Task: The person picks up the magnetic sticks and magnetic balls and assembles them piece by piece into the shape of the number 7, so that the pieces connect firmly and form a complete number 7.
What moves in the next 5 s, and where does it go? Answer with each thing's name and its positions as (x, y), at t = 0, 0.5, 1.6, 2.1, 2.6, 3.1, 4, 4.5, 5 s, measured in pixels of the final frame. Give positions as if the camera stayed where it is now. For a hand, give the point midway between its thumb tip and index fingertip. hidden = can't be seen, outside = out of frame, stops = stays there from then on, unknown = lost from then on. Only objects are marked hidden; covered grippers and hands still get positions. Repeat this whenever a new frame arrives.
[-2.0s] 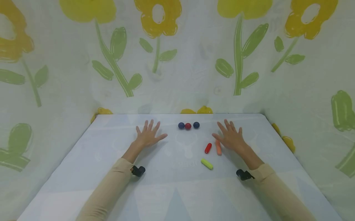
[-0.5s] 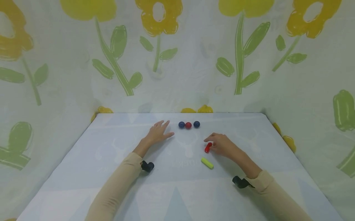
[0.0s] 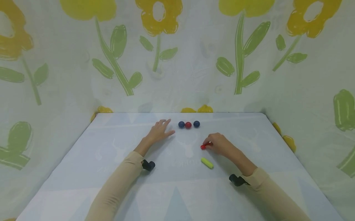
dark blue magnetic ball: (181, 125) (181, 125) (181, 125) (181, 124) (181, 124) (180, 126) (178, 133) stops
left hand: (171, 126) (174, 127) (180, 125) (182, 125) (182, 124) (181, 126) (179, 134) (179, 137) (179, 137)

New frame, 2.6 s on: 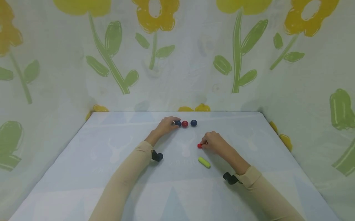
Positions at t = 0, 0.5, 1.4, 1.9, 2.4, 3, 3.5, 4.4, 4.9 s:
dark blue magnetic ball: (178, 123) (177, 125) (175, 132) stops
left hand: (179, 123) (178, 125) (176, 133) (176, 136) stops

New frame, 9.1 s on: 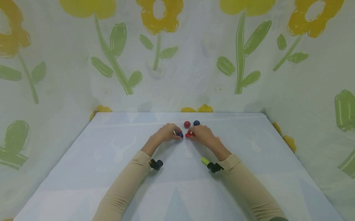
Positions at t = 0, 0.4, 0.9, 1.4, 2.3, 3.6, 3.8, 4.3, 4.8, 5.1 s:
right hand: (188, 136) (187, 136) (187, 136) (186, 136) (196, 133) (195, 124) stops

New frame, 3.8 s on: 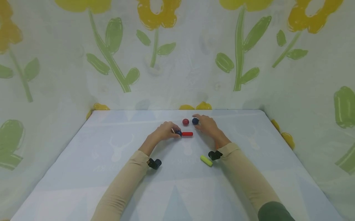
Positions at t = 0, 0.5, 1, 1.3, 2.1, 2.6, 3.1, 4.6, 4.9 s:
dark blue magnetic ball: (195, 121) (195, 121) (196, 123) (196, 123) (196, 123) (198, 124) (199, 126) (199, 132) (199, 133)
right hand: (193, 122) (193, 123) (194, 124) (194, 124) (193, 125) (195, 126) (196, 128) (196, 134) (196, 135)

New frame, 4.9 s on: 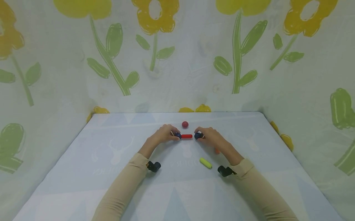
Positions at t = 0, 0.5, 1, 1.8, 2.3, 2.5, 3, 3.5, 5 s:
right hand: (195, 137) (195, 139) (194, 139) (193, 139) (196, 137) (199, 137) (211, 136) (217, 139) (215, 141)

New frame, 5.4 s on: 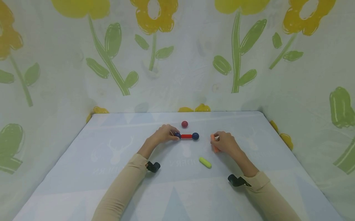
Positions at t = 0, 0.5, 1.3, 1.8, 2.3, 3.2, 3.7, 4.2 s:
orange magnetic stick: (214, 143) (213, 142) (207, 142) (204, 142) (202, 144) (200, 145) (199, 147) (198, 148)
right hand: (213, 140) (211, 138) (204, 138) (201, 138) (199, 139) (198, 142) (197, 143) (196, 144)

